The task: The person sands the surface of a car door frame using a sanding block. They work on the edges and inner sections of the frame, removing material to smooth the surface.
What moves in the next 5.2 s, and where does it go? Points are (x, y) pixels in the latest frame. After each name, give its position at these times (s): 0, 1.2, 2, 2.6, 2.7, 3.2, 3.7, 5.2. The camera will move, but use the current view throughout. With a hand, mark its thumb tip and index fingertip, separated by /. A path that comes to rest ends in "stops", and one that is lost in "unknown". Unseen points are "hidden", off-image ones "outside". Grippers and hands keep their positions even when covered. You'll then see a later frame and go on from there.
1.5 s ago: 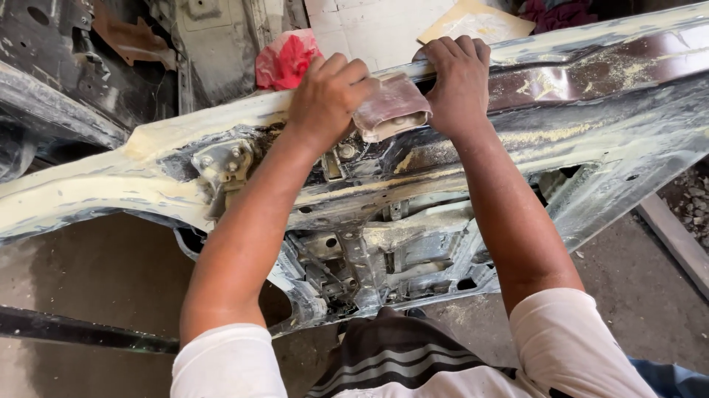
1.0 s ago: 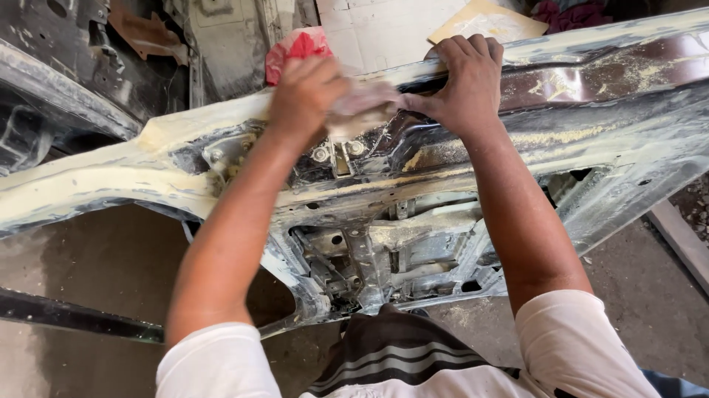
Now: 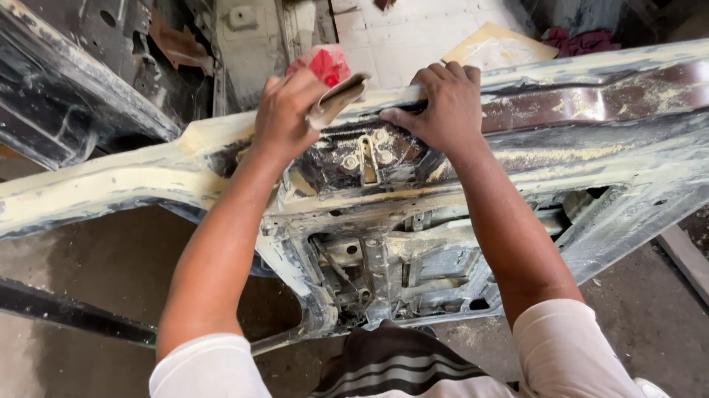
folded reddish sandpaper: (337, 101) (378, 97) (362, 62) (347, 67) (399, 62) (379, 118) (319, 127) (274, 129)
left hand: (342, 98)/(338, 95) (361, 97)/(354, 102) (360, 98)/(343, 92) (356, 95)/(340, 72) (384, 90)/(365, 68) (364, 103)/(363, 99) (320, 116)/(308, 114) (289, 124)/(270, 120)
right hand: (382, 114)/(419, 83) (384, 115)/(420, 87) (383, 119)/(422, 94) (384, 118)/(425, 89) (385, 119)/(428, 93) (397, 114)/(425, 91) (388, 120)/(426, 93) (360, 139)/(390, 86)

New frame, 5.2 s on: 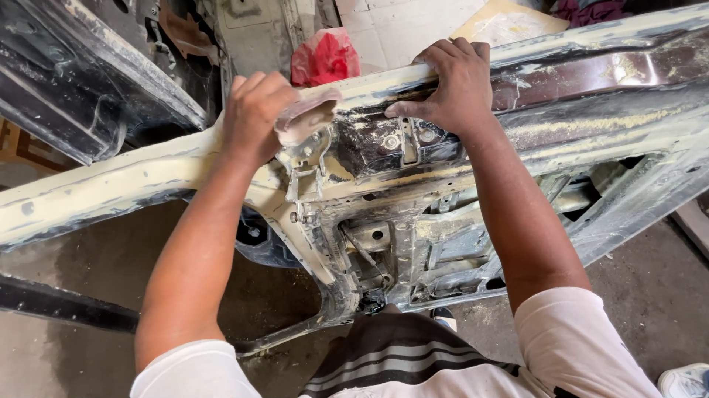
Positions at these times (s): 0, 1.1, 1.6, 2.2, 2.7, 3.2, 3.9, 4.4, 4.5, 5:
folded reddish sandpaper: (305, 116) (324, 119) (386, 102) (401, 106) (395, 107) (421, 92) (404, 97) (358, 55) (355, 65) (365, 72)
left hand: (320, 110)/(301, 107) (329, 128)/(329, 109) (354, 102)/(359, 97) (373, 109)/(376, 102) (385, 113)/(380, 108) (423, 94)/(400, 106) (412, 96)/(393, 107) (389, 66)/(372, 48) (388, 71)/(370, 57) (396, 79)/(379, 62)
right hand: (391, 123)/(421, 67) (408, 82)/(430, 69) (442, 65)/(433, 58) (477, 50)/(469, 48) (500, 47)/(493, 45) (495, 48)/(489, 47) (499, 54)/(488, 47) (402, 130)/(387, 93) (358, 159)/(354, 109) (353, 156)/(355, 103)

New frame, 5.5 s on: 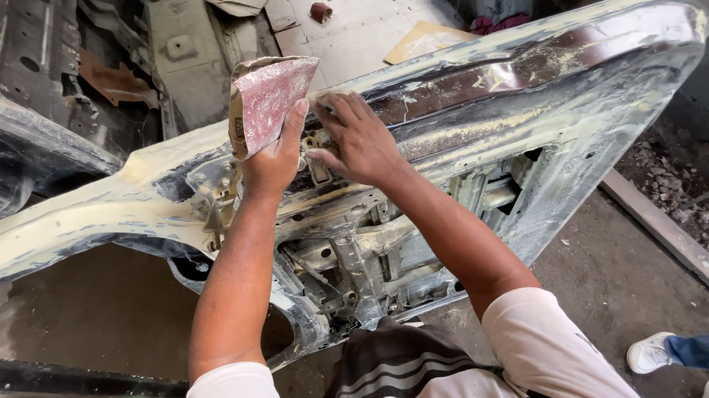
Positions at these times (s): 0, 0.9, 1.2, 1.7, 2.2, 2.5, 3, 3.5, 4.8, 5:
folded reddish sandpaper: (270, 103) (306, 106) (314, 107) (324, 106) (350, 104) (350, 105) (348, 106) (341, 100) (346, 107) (319, 110)
left hand: (301, 104)/(282, 86) (336, 109)/(315, 88) (343, 110)/(321, 88) (352, 111)/(335, 90) (376, 109)/(367, 95) (377, 110)/(367, 96) (375, 109)/(362, 96) (371, 109)/(352, 90) (380, 106)/(344, 74) (356, 114)/(323, 91)
right hand: (306, 156)/(319, 104) (322, 163)/(323, 131) (378, 145)/(382, 99) (484, 93)/(512, 57) (410, 102)/(429, 57) (434, 102)/(453, 60) (541, 73)/(572, 33) (501, 108)/(514, 59) (588, 59)/(623, 17) (515, 97)/(537, 39)

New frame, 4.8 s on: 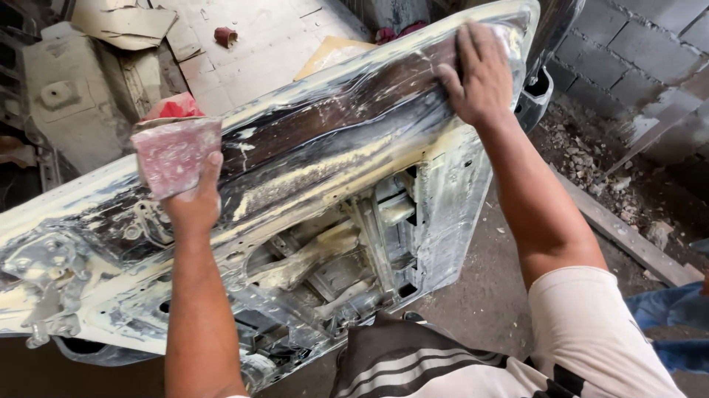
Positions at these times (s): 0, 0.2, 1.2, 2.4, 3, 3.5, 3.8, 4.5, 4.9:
folded reddish sandpaper: (177, 155) (161, 156) (163, 149) (178, 146) (166, 151) (174, 150) (211, 115) (304, 87) (297, 85)
left hand: (218, 148)/(170, 120) (207, 154)/(166, 134) (207, 152)/(168, 137) (225, 140)/(172, 105) (210, 149)/(158, 122) (211, 152)/(180, 136) (227, 120)/(210, 109) (303, 87)/(277, 96) (288, 80)/(272, 96)
right hand: (436, 70)/(461, 26) (375, 113)/(385, 55) (504, 57)/(534, 20) (301, 106)/(346, 49) (252, 157)/(250, 93) (379, 85)/(388, 48) (362, 68)/(382, 16) (322, 88)/(342, 53) (318, 94)/(340, 54)

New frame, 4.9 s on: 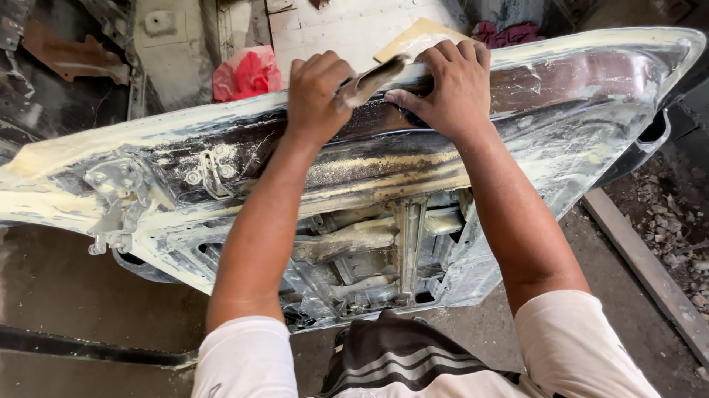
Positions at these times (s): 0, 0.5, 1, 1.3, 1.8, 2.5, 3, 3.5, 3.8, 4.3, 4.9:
folded reddish sandpaper: (371, 82) (345, 75) (309, 81) (359, 100) (313, 110) (355, 110) (368, 101) (364, 97) (369, 104) (360, 112) (282, 119)
left hand: (364, 75)/(344, 87) (340, 76)/(323, 87) (314, 86)/(294, 90) (352, 94)/(340, 94) (324, 110)/(311, 94) (335, 108)/(349, 93) (347, 106)/(362, 92) (339, 101)/(356, 92) (349, 109)/(361, 94) (335, 107)/(349, 96) (298, 126)/(287, 100)

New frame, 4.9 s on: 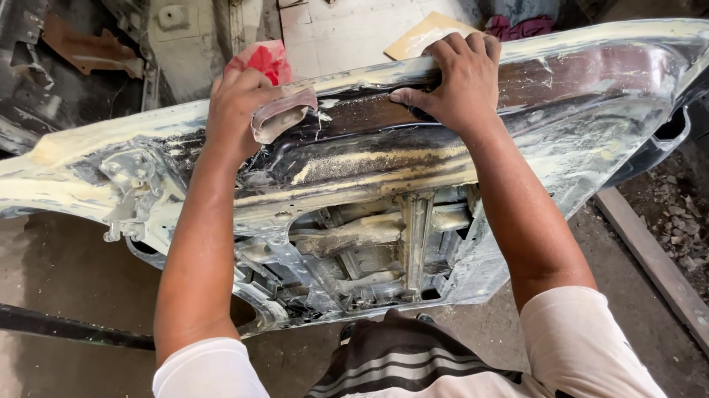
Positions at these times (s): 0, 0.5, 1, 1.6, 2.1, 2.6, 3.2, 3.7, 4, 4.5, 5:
folded reddish sandpaper: (282, 114) (271, 110) (301, 114) (344, 106) (322, 108) (312, 110) (268, 115) (284, 111) (364, 100) (345, 99) (179, 139)
left hand: (298, 121)/(287, 95) (285, 109)/(274, 94) (318, 119)/(301, 98) (319, 107)/(333, 89) (309, 115)/(317, 92) (298, 111)/(306, 95) (270, 118)/(268, 99) (270, 111)/(274, 95) (337, 101)/(342, 89) (320, 108)/(329, 87) (196, 127)/(190, 119)
right hand: (398, 100)/(432, 59) (395, 99)/(430, 58) (397, 99)/(433, 57) (397, 98)/(432, 57) (402, 98)/(434, 58) (376, 106)/(404, 55) (360, 109)/(395, 61) (359, 107)/(392, 56) (365, 96)/(396, 60) (366, 103)/(391, 61) (289, 130)/(286, 98)

